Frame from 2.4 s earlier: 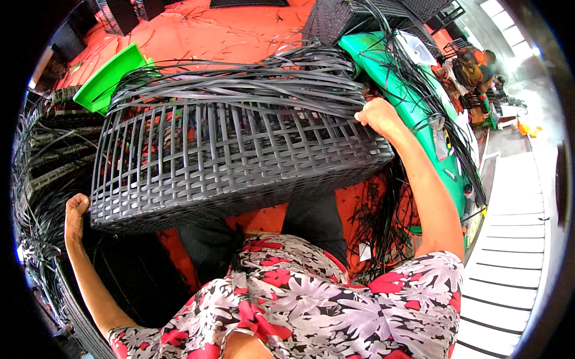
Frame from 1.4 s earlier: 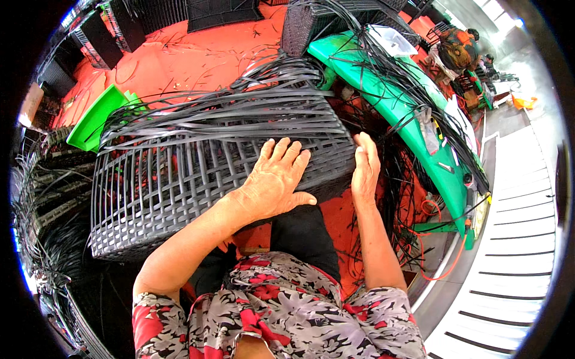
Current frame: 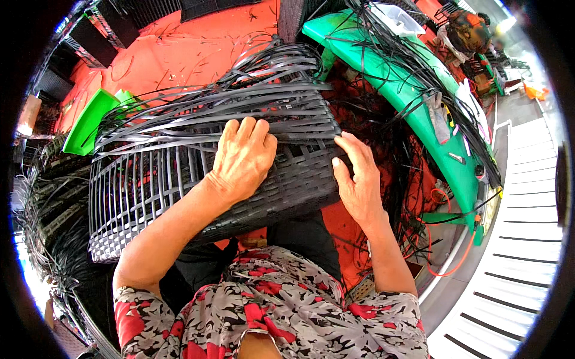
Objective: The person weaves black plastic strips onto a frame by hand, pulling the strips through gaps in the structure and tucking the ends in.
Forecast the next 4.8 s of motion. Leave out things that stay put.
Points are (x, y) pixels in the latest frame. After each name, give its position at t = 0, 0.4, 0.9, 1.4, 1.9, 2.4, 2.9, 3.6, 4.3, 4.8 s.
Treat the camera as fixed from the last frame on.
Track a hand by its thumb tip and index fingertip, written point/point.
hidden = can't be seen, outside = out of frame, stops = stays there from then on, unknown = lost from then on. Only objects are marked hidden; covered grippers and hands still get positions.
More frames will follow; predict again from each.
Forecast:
black woven wicker frame: (216, 162) (206, 168) stops
black plastic strip: hidden (289, 138) (225, 157) (239, 162) (192, 167) (128, 205) (160, 133) (361, 218) (339, 246) (318, 248)
left hand: (261, 155)/(266, 145) (267, 151)/(266, 146) (154, 161)/(151, 177) (160, 152)/(161, 152) (100, 200)/(96, 214) (112, 195)/(101, 215) (115, 206)/(121, 215) (319, 227)/(314, 233) (316, 251)/(315, 248) (307, 250)/(301, 250)
right hand: (339, 160)/(338, 146) (302, 144)/(302, 135) (346, 110)/(335, 78) (342, 163)/(328, 139) (304, 146)/(299, 138) (155, 223)/(172, 216) (280, 61)/(325, 84) (440, 148)/(439, 141) (362, 250)/(362, 241) (326, 256)/(327, 246)

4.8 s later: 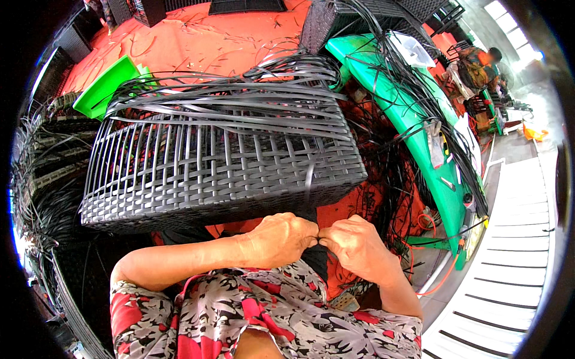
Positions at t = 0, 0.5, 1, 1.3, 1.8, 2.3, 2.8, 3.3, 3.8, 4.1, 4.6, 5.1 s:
black woven wicker frame: (225, 151) (225, 151) (233, 145) (236, 145) (238, 147) (241, 146) (246, 145) (233, 143) (229, 150) (226, 147) (217, 146) (218, 150)
black plastic strip: (318, 238) (308, 243) (306, 187) (290, 188) (279, 195) (281, 197) (286, 205) (337, 139) (309, 153) (306, 143) (278, 137) (279, 149)
left hand: (307, 239)/(301, 239) (300, 247)/(289, 248) (313, 160)/(296, 156) (310, 145)/(302, 146) (306, 153)/(290, 149) (308, 150)/(292, 152) (294, 142)/(288, 145) (278, 157)/(285, 146) (292, 150)/(291, 145) (290, 139)/(291, 136) (263, 130)/(265, 126) (266, 151)/(268, 148)
right hand: (325, 246)/(326, 237) (316, 248)/(317, 241) (315, 254)/(317, 250) (319, 256)/(322, 250) (316, 248)/(320, 243) (314, 245)/(317, 241) (338, 224)/(334, 215) (367, 153)/(365, 149) (326, 140)/(326, 139) (324, 133)/(326, 129) (286, 144)/(283, 140) (294, 144)/(293, 143)

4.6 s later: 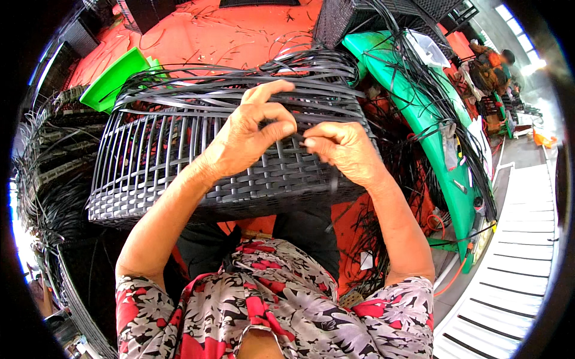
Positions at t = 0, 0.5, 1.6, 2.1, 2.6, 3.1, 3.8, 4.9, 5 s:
black woven wicker frame: (235, 144) (235, 147) (232, 146) (225, 148) (215, 151) (214, 149) (209, 150) (200, 155) (202, 154)
black plastic strip: (300, 136) (298, 147) (267, 146) (253, 127) (250, 143) (231, 127) (215, 149) (193, 134) (204, 146)
left hand: (285, 128)/(287, 124) (285, 149)/(287, 146) (256, 147)/(259, 146) (245, 126)/(243, 127) (223, 167)/(224, 150) (222, 140)/(222, 135) (205, 153)/(207, 143) (179, 152)/(184, 142) (185, 157)/(189, 148)
right hand: (309, 143)/(305, 139) (315, 143)/(313, 142) (280, 144)/(280, 142) (256, 131)/(254, 129) (260, 142)/(262, 140) (239, 134)/(236, 127) (221, 150)/(222, 147) (202, 143)/(204, 140) (207, 148)/(209, 143)

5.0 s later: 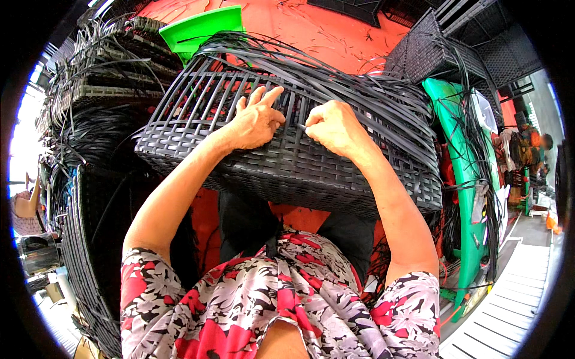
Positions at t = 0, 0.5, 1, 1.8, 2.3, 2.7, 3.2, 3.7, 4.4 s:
black woven wicker frame: (296, 133) (292, 131) (292, 130) (289, 131) (283, 130) (280, 129) (277, 129) (275, 129) (264, 128)
black plastic strip: (302, 127) (290, 112) (296, 121) (268, 117) (259, 108) (243, 101) (235, 107) (222, 108) (197, 100)
left hand: (275, 128)/(280, 122) (278, 108)/(277, 106) (277, 124)/(281, 120) (253, 121)/(260, 115) (251, 111)/(251, 106) (222, 107)/(226, 97) (225, 107)/(228, 107) (203, 112)/(211, 107) (186, 102)/(188, 100)
right hand: (312, 130)/(311, 126) (299, 118)/(297, 115) (304, 120)/(301, 117) (282, 119)/(276, 116) (269, 107)/(266, 104) (250, 106)/(252, 104) (240, 106)/(241, 102) (224, 98)/(229, 97) (198, 99)/(200, 99)

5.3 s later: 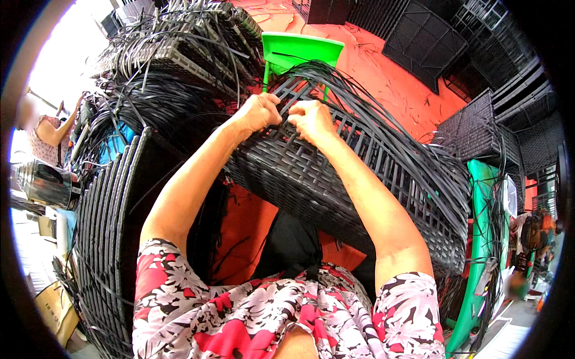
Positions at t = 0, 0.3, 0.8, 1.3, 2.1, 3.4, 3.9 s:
black woven wicker frame: (346, 166) (341, 166) (339, 166) (336, 163) (361, 171) (373, 180) (351, 172)
black plastic strip: (285, 115) (272, 99) (270, 120) (265, 107) (238, 118) hidden hidden
left hand: (277, 121)/(277, 120) (264, 91)/(263, 95) (258, 120)/(269, 115) (252, 103)/(251, 105) (232, 112)/(227, 113) (347, 232)/(369, 189) (291, 191)/(290, 140)
right hand: (290, 115)/(289, 113) (274, 109)/(272, 112) (281, 118)/(287, 121) (280, 113)/(284, 113) (349, 240)/(366, 205) (397, 254)/(424, 222) (372, 244)/(393, 201)

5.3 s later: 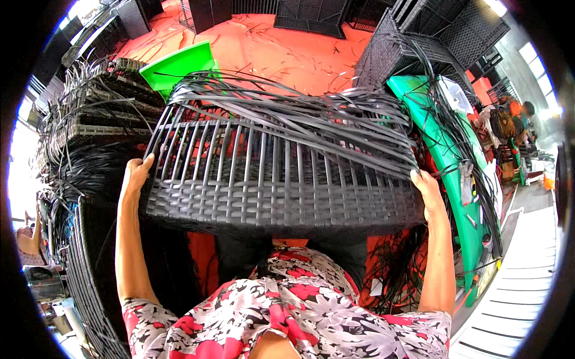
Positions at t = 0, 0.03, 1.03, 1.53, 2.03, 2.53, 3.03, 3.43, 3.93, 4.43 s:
black woven wicker frame: (283, 157) (283, 162) (312, 183) (319, 180) stops
black plastic strip: hidden hidden (382, 191) (388, 189) (380, 190) (398, 160) (388, 237) (439, 183) (385, 240) (392, 170)
left hand: (152, 153)/(145, 173) (151, 158)/(144, 178) (319, 202)/(331, 194) (340, 185)/(352, 180) (371, 187)/(379, 180) (283, 175)/(277, 184) (359, 238)/(357, 234) (358, 236)/(355, 236) (375, 238)/(369, 234) (379, 201)/(377, 192)
right hand: (413, 172)/(407, 170) (415, 177)/(409, 174) (417, 202)/(419, 195) (416, 201)/(417, 196) (379, 196)/(384, 182) (471, 161)/(471, 152) (411, 244)/(414, 239) (392, 248)/(397, 229) (395, 244)/(396, 236) (411, 204)/(412, 206)

